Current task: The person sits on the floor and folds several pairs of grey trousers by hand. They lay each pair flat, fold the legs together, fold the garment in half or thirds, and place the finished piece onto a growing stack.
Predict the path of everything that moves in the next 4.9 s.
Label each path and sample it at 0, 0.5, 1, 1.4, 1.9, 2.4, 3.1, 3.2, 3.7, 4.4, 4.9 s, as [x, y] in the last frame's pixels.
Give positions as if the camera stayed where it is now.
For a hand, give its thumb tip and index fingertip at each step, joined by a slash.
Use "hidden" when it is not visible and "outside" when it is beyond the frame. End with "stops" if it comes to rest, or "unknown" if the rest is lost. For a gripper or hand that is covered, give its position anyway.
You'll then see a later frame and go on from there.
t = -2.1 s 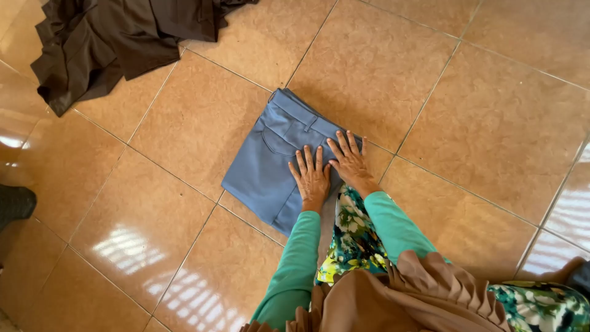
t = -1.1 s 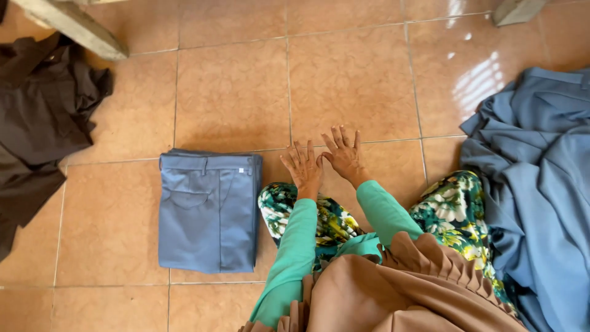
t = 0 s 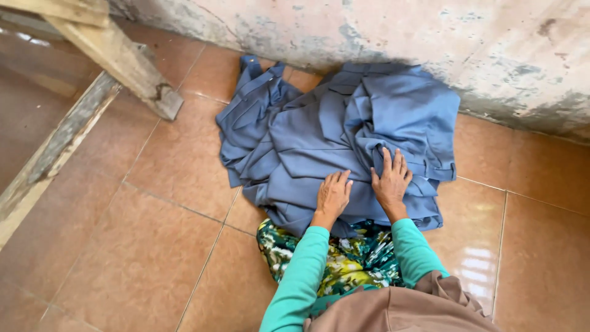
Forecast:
grey-blue trousers: [406, 129] [388, 139] [346, 157] [333, 147] [304, 151] [305, 147] [291, 165] [289, 165] [243, 199] [185, 259] [160, 301]
left hand: [352, 183]/[350, 170] [309, 166]/[306, 166] [260, 187]/[247, 174] [290, 215]/[278, 198] [225, 215]/[218, 218] [249, 185]/[243, 194] [233, 232]/[232, 239] [221, 234]/[212, 248] [174, 294]/[175, 308] [154, 322]/[190, 322] outside
right hand: [372, 170]/[385, 150] [324, 184]/[323, 169] [366, 248]/[343, 216] [346, 174]/[345, 171] [273, 137]/[273, 131] [242, 138]/[244, 133] [240, 247]/[230, 241] [254, 241]/[238, 233] [241, 260]/[218, 256] [208, 298]/[193, 299] [217, 286]/[209, 287]

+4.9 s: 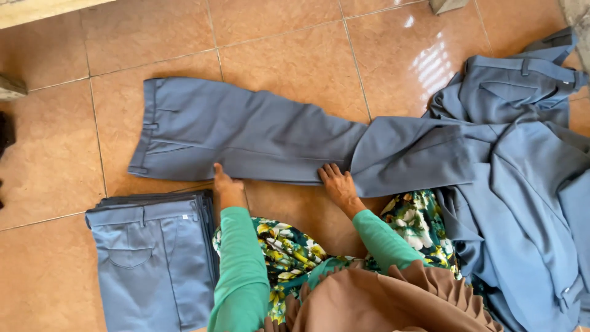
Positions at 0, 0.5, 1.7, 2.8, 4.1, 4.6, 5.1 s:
grey-blue trousers: [300, 143] [276, 148] [253, 141] [253, 143] [252, 144] [255, 140] [271, 138]
left hand: [211, 157]/[221, 173] [297, 160]/[309, 174] [238, 173]/[238, 183] [265, 178]/[254, 185] [254, 182]/[250, 188] [274, 181]/[265, 169] [306, 168]/[303, 160]
right hand: [327, 177]/[320, 170] [317, 183]/[314, 182] [365, 190]/[363, 181] [373, 182]/[377, 179] [378, 177]/[383, 179] [372, 169]/[392, 163] [418, 154]/[423, 146]

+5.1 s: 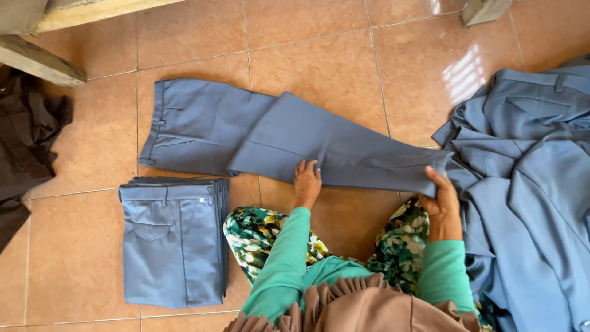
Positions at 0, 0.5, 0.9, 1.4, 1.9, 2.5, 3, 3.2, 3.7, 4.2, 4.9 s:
grey-blue trousers: [286, 138] [300, 151] [283, 148] [282, 148] [364, 155] [349, 157] [347, 158] [342, 163] [262, 172] [325, 154] [310, 170]
left hand: [318, 171]/[316, 163] [362, 179]/[363, 176] [284, 166]/[279, 171] [285, 186]/[282, 171] [382, 197]/[383, 193] [293, 170]/[290, 167] [311, 185]/[293, 182] [317, 182]/[302, 188] [275, 165]/[263, 163] [328, 200]/[325, 217] [294, 197]/[285, 195]
right hand: [426, 165]/[434, 157] [392, 141]/[406, 132] [338, 173]/[339, 165] [370, 184]/[380, 172] [404, 156]/[421, 131] [364, 195]/[372, 177] [356, 204]/[371, 176] [355, 222]/[361, 189] [318, 210]/[319, 216] [342, 200]/[356, 193] [365, 150]/[370, 154]

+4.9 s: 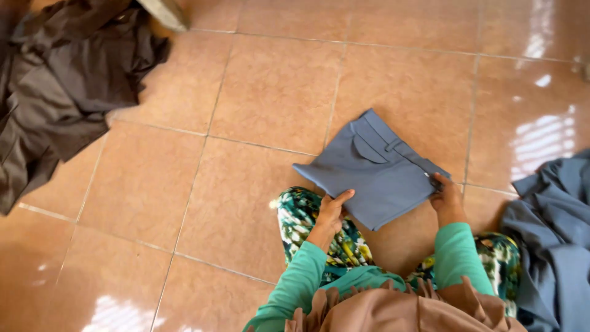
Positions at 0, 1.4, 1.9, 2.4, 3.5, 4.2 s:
grey-blue trousers: [373, 171] [224, 205] [225, 204] [221, 199] stops
left hand: [356, 190]/[343, 187] [233, 254]/[216, 260] [230, 254]/[208, 260] [217, 203]/[195, 197] [360, 168]/[346, 150] [578, 292]/outside
right hand: [435, 169]/[438, 175] [270, 173]/[265, 167] [280, 169]/[270, 162] [237, 191]/[228, 172] [376, 174]/[389, 153] [587, 293]/outside

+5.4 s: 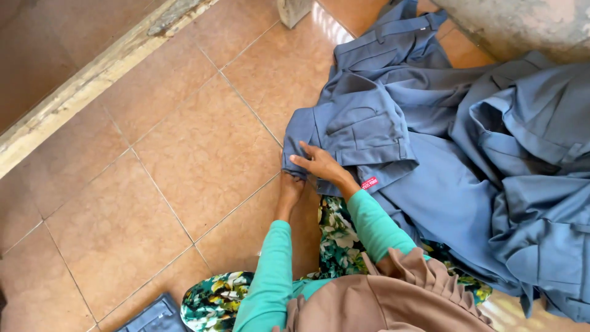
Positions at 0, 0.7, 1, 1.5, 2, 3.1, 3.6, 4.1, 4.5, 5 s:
grey-blue trousers: [378, 129] [357, 125] [353, 112] [360, 126] [318, 139] [308, 154] [275, 165] [257, 184] [227, 192] [215, 217]
left hand: [303, 173]/[297, 161] [292, 169]/[294, 160] [282, 187]/[283, 187] [284, 196]/[284, 206] [230, 193]/[236, 196] [170, 190]/[190, 196] [158, 261]/[162, 267] [222, 221]/[240, 227] [177, 248]/[192, 245] [172, 277]/[142, 284]
right hand: [291, 159]/[300, 144] [388, 147]/[382, 138] [278, 93]/[274, 77] [305, 178]/[307, 173] [241, 190]/[244, 185] [268, 183]/[275, 181] [271, 211]/[275, 211] [235, 228]/[241, 228] [265, 202]/[268, 203] [261, 233]/[257, 230]

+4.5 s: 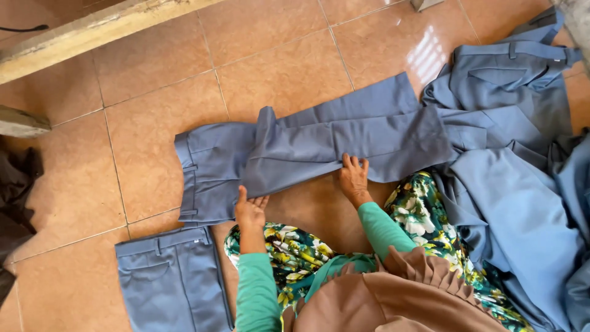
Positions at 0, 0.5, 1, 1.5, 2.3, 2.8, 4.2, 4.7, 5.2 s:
grey-blue trousers: [309, 148] [272, 170] [273, 163] [274, 153] [264, 155] [272, 158] [291, 161] [331, 152] [317, 160]
left hand: [241, 184]/[249, 187] [214, 210]/[184, 206] [264, 147]/[265, 133] [247, 137]/[242, 135] [240, 128]/[234, 116] [291, 159]/[290, 148] [296, 188]/[283, 174] [346, 193]/[349, 174] [270, 180]/[279, 181]
right hand: [339, 171]/[341, 174] [324, 200]/[321, 195] [367, 169]/[382, 165] [372, 140]/[377, 132] [350, 129]/[368, 119] [373, 130]/[374, 119] [383, 163]/[397, 149] [401, 142]/[400, 124] [305, 185]/[305, 162]

